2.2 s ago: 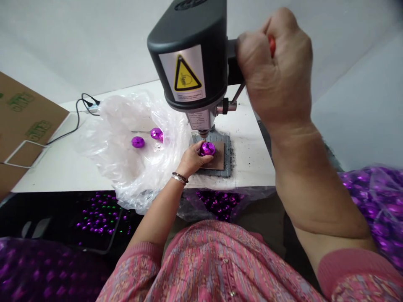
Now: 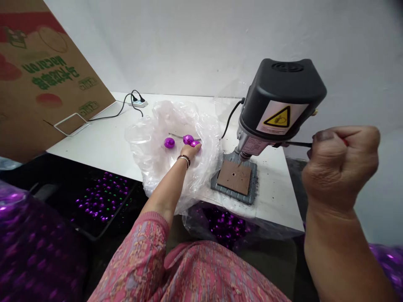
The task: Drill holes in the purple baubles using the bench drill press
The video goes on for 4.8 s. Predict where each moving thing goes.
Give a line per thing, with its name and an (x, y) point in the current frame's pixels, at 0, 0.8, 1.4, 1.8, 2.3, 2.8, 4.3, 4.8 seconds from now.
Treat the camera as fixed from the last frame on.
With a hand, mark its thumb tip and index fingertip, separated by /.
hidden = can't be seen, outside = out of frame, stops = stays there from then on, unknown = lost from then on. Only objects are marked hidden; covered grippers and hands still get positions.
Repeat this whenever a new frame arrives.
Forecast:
purple faceted bauble: (195, 144) (206, 163) (227, 167) (229, 167) (233, 169) (232, 168) (236, 170) (233, 175)
drill press lever with red knob: (334, 148) (336, 108) (344, 100) (344, 98) (345, 98) (345, 101) (298, 183) (331, 147)
left hand: (199, 146)/(195, 149) (203, 165)/(211, 156) (232, 170)/(228, 162) (236, 170)/(230, 163) (238, 176)/(234, 160) (237, 176)/(234, 163) (238, 180)/(236, 162) (234, 186)/(239, 168)
right hand: (319, 134)/(318, 140) (340, 85)/(331, 104) (339, 84)/(343, 99) (347, 82)/(346, 97) (328, 79)/(347, 97) (332, 81)/(344, 98) (287, 174)/(287, 172) (329, 134)/(314, 141)

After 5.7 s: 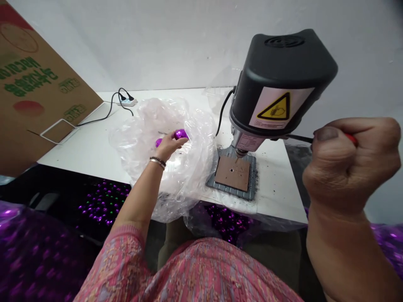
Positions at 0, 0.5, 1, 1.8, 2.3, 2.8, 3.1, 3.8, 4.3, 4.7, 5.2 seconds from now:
purple faceted bauble: (181, 135) (224, 165) (228, 163) (234, 166) (234, 166) (235, 166) (235, 166) (234, 166) (233, 171) (232, 206) hidden
drill press lever with red knob: (346, 141) (361, 80) (360, 77) (360, 78) (358, 124) (308, 170) (311, 172) (299, 180) (345, 138) (348, 140) (347, 141)
left hand: (186, 140)/(184, 133) (229, 167)/(227, 162) (233, 167)/(229, 160) (239, 174)/(235, 159) (240, 174)/(234, 157) (240, 174)/(237, 161) (240, 174)/(236, 161) (239, 174)/(235, 160) (237, 181)/(234, 163) (233, 217)/(235, 191) (167, 147)/(168, 141)
right hand: (321, 133)/(315, 135) (338, 63)/(356, 87) (338, 52)/(358, 83) (338, 55)/(361, 81) (331, 117)/(351, 126) (293, 165)/(289, 158) (297, 166)/(294, 162) (284, 171)/(287, 168) (329, 128)/(318, 137) (331, 124)/(321, 135) (324, 128)/(312, 131)

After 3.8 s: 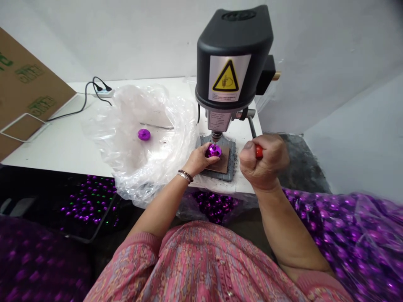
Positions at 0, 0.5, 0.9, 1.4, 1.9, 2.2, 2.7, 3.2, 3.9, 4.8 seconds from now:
purple faceted bauble: (214, 151) (212, 156) (211, 186) hidden hidden hidden hidden hidden hidden hidden
purple faceted bauble: (144, 135) (144, 135) (144, 135) (145, 135) (146, 135) (151, 133) (201, 154) (207, 150) (214, 151) (215, 152)
drill press lever with red knob: (258, 152) (285, 108) (288, 109) (288, 111) (289, 111) (287, 111) (286, 105) (295, 52) (299, 59) (261, 150)
left hand: (218, 158)/(215, 146) (216, 164)/(214, 148) (210, 196)/(213, 173) (145, 136)/(148, 130) (149, 141)/(147, 131) (148, 131)/(155, 129) (206, 156)/(204, 151) (213, 153)/(209, 147) (218, 159)/(210, 142) (217, 160)/(211, 143)
right hand: (247, 146)/(249, 143) (272, 100)/(269, 110) (274, 96)/(270, 108) (270, 100)/(266, 106) (267, 100)/(263, 112) (267, 101)/(268, 108) (267, 88)/(274, 103) (283, 30)/(295, 53) (281, 41)/(299, 64) (251, 142)/(249, 138)

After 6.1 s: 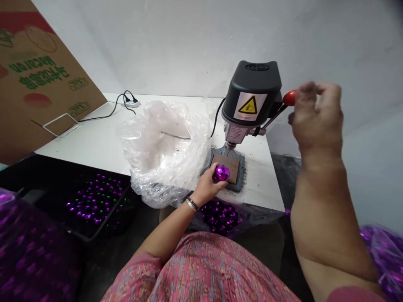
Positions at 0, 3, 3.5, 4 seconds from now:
translucent white plastic bag: (165, 153) hidden (320, 300) (325, 249)
thin metal rod: (176, 136) (171, 231) hidden hidden
left hand: (225, 184)/(220, 165) (182, 229)/(187, 218) (216, 234)/(224, 228) (180, 200)/(161, 183)

